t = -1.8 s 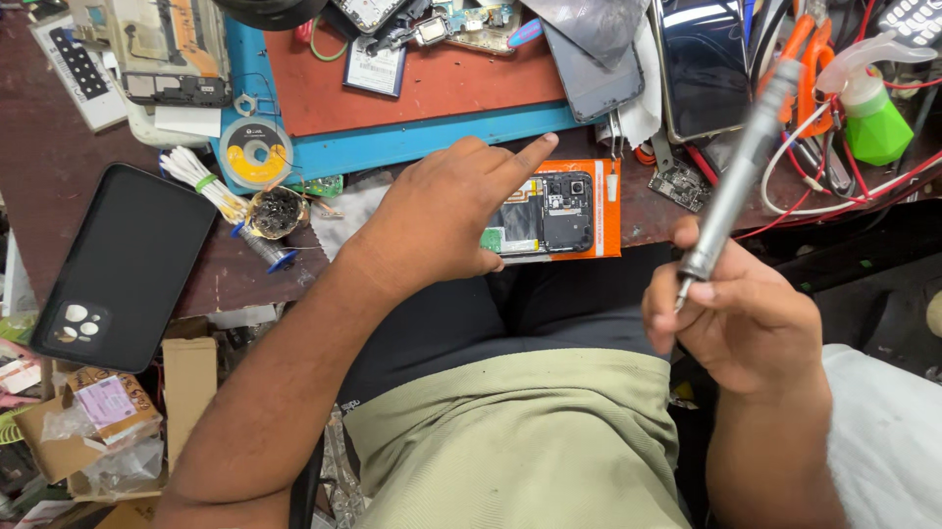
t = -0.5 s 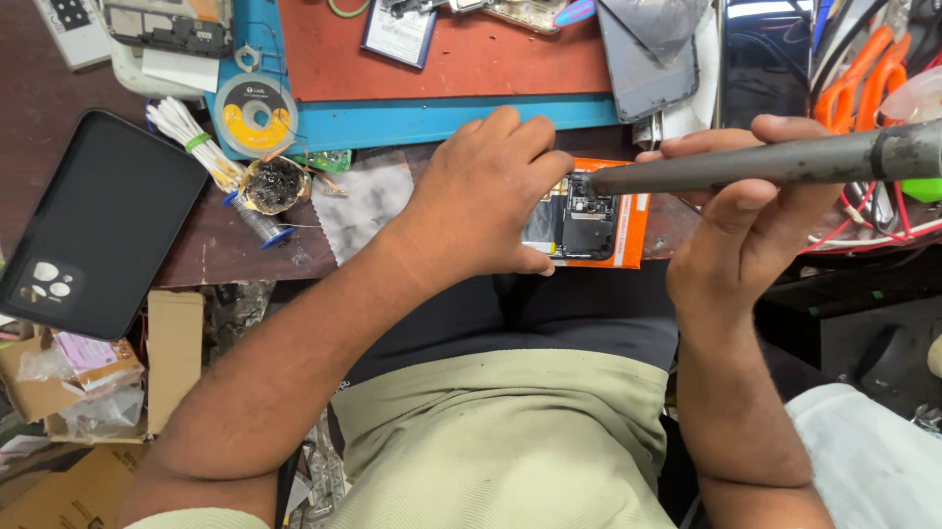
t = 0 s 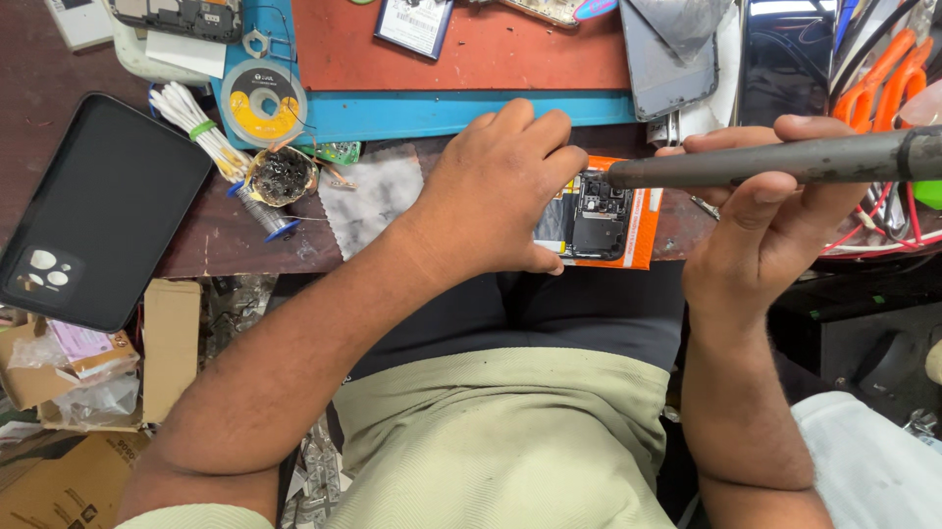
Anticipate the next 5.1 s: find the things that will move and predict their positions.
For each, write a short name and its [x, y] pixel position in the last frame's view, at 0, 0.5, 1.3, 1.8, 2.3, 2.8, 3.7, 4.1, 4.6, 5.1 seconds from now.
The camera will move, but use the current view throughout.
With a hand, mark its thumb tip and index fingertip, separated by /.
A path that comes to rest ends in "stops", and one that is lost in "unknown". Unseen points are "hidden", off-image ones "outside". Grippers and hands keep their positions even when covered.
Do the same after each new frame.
gray electric screwdriver: [773, 163] [764, 169] [727, 173] [725, 158] [740, 181] [795, 188] [785, 210] [788, 209] [789, 216] [839, 231]
left hand: [550, 267]/[568, 174] [550, 270]/[565, 174] [551, 270]/[572, 171] [563, 240]/[588, 145] [565, 190]/[575, 162] [584, 197]/[566, 180] [595, 182]/[552, 168] [603, 199]/[574, 181] [603, 228]/[579, 205] [594, 219]/[566, 208]
right hand: [774, 187]/[785, 138] [753, 198]/[773, 147] [676, 182]/[715, 150] [681, 176]/[709, 140] [710, 190]/[735, 156] [838, 198]/[853, 159] [731, 212]/[817, 177] [735, 220]/[796, 176] [759, 224]/[826, 183] [854, 247]/[911, 197]

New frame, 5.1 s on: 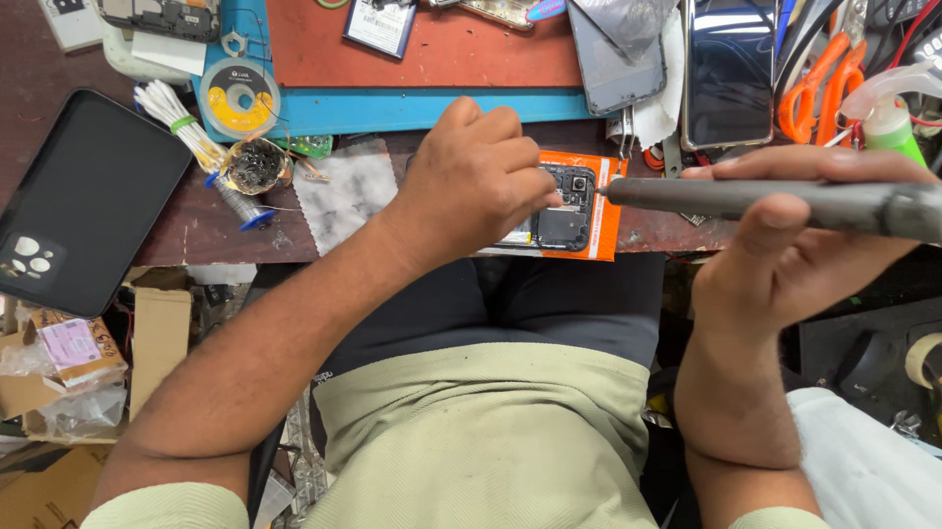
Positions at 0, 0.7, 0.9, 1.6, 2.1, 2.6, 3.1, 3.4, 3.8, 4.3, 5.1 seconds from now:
gray electric screwdriver: [765, 201] [712, 185] [705, 180] [703, 186] [734, 199] [718, 186] [718, 180] [700, 189] [729, 193] [748, 189] [724, 185]
opened smartphone with exposed battery: [521, 215] [516, 214] [518, 215] [518, 212] [511, 209] [507, 208] stops
left hand: [555, 207]/[528, 196] [547, 216]/[524, 193] [557, 211]/[530, 194] [564, 207]/[550, 189] [562, 216]/[545, 198] stops
right hand: [774, 211]/[830, 169] [669, 195]/[738, 156] [653, 197]/[718, 155] [651, 203]/[711, 154] [699, 210]/[757, 164] [687, 188]/[746, 152] [681, 186]/[738, 150] [645, 208]/[711, 155] [697, 207]/[762, 153] [728, 187]/[789, 153] [696, 185]/[757, 147]

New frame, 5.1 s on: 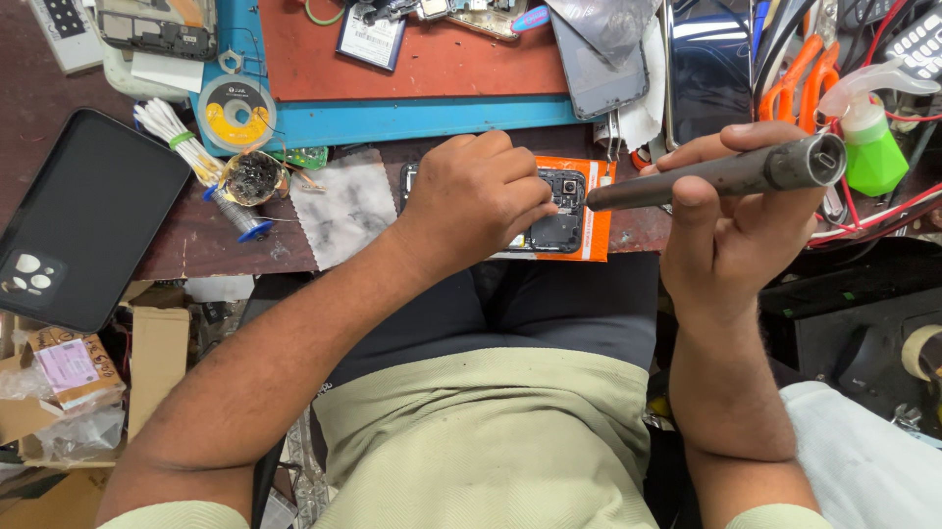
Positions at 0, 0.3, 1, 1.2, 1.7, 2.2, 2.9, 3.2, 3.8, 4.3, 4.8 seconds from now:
gray electric screwdriver: [711, 179] [701, 181] [720, 180] [738, 174] [682, 212] [643, 221] [621, 232] [634, 224] [652, 221] [720, 208] [702, 192]
left hand: [552, 213]/[532, 202] [553, 213]/[533, 202] [555, 197]/[531, 189] [547, 180]/[521, 179] [539, 163]/[515, 162] [541, 164]/[514, 163] [541, 163]/[519, 163] [526, 215]/[510, 202] [523, 244]/[516, 219] [538, 217]/[523, 202] [319, 39]/[320, 43]
right hand: [683, 180]/[741, 142] [663, 186]/[718, 148] [700, 184]/[755, 147] [725, 177]/[781, 141] [664, 230]/[708, 172] [608, 247]/[656, 184] [576, 257]/[620, 199] [595, 244]/[641, 185] [617, 242]/[669, 182] [740, 234]/[775, 172] [743, 201]/[775, 160]

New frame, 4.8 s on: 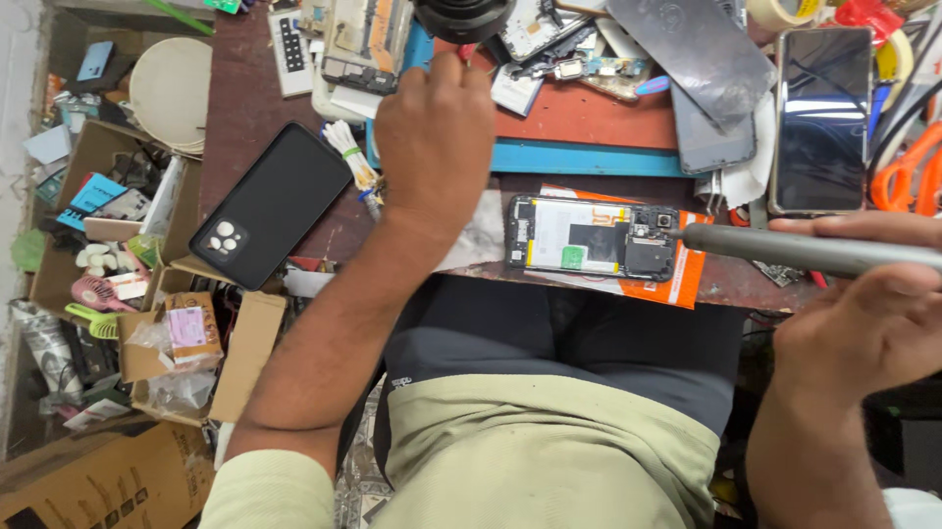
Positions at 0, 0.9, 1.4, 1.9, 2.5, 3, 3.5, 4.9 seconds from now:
gray electric screwdriver: [807, 251] [812, 261] [811, 248] [797, 252] [794, 253] [792, 253] [878, 256] [662, 162]
opened smartphone with exposed battery: [592, 238] [592, 238] [592, 238] [592, 238] [592, 238] [592, 238] [592, 238] [616, 243]
left hand: [470, 88]/[470, 91] [457, 102]/[452, 120] [453, 93]/[451, 110] [565, 135]/[549, 147] [600, 168]/[584, 167] [583, 184]/[624, 162] [657, 276]/[653, 255] [537, 272]/[545, 203]
right hand: [850, 262]/[888, 231] [767, 243]/[836, 233] [765, 233]/[832, 213] [744, 258]/[805, 219] [739, 269]/[796, 220] [733, 268]/[794, 223] [879, 262]/[921, 227] [630, 172]/[753, 126]

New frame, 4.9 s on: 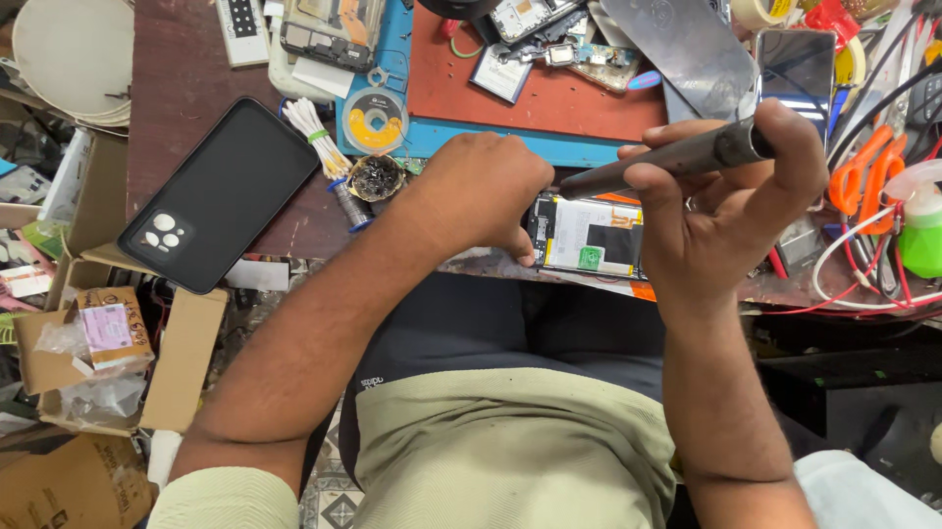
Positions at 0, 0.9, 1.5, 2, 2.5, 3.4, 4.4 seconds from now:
gray electric screwdriver: [665, 162] [630, 158] [623, 156] [655, 153] [656, 162] [617, 162] [716, 181]
left hand: [522, 268]/[530, 197] [522, 268]/[526, 200] [520, 265]/[534, 194] [536, 219]/[544, 185] [518, 193]/[516, 189] [517, 200]/[518, 192] [531, 197]/[534, 189]
right hand: [629, 170]/[761, 131] [582, 177]/[695, 122] [574, 177]/[684, 111] [611, 163]/[743, 112] [636, 158]/[769, 132] [568, 177]/[684, 119] [680, 177]/[837, 158]

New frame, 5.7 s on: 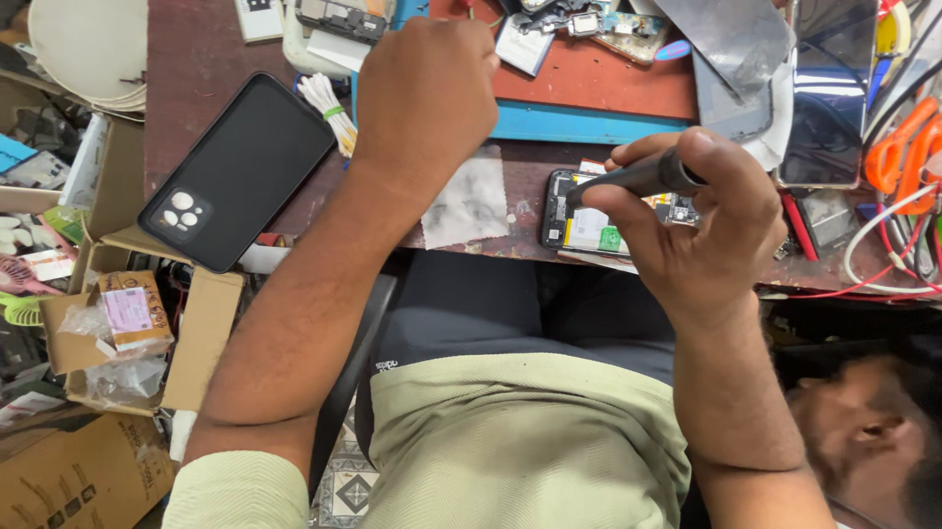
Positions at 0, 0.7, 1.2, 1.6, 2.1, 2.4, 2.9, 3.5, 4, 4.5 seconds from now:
gray electric screwdriver: [639, 178] [649, 174] [760, 158] [677, 177] [653, 177] [649, 173] [611, 174] [621, 172] [707, 160] [673, 223]
opened smartphone with exposed battery: [612, 222] [612, 222] [612, 222] [617, 220] [608, 217] [608, 218] [601, 221] [633, 218] [635, 220] [624, 213]
left hand: [494, 57]/[480, 67] [477, 24]/[460, 33] [580, 193]/[581, 169] [544, 184]/[553, 167] [552, 185]/[554, 168] [552, 184]/[552, 170] [547, 179]/[553, 168] [560, 182]/[547, 165] [531, 221]/[562, 180] [539, 257]/[560, 164]
right hand: [589, 202]/[700, 142] [604, 195]/[724, 134] [732, 153]/[918, 134] [645, 177]/[786, 150] [615, 189]/[750, 147] [608, 187]/[738, 140] [556, 191]/[645, 129] [563, 191]/[643, 131] [669, 174]/[828, 141] [640, 232]/[774, 204]

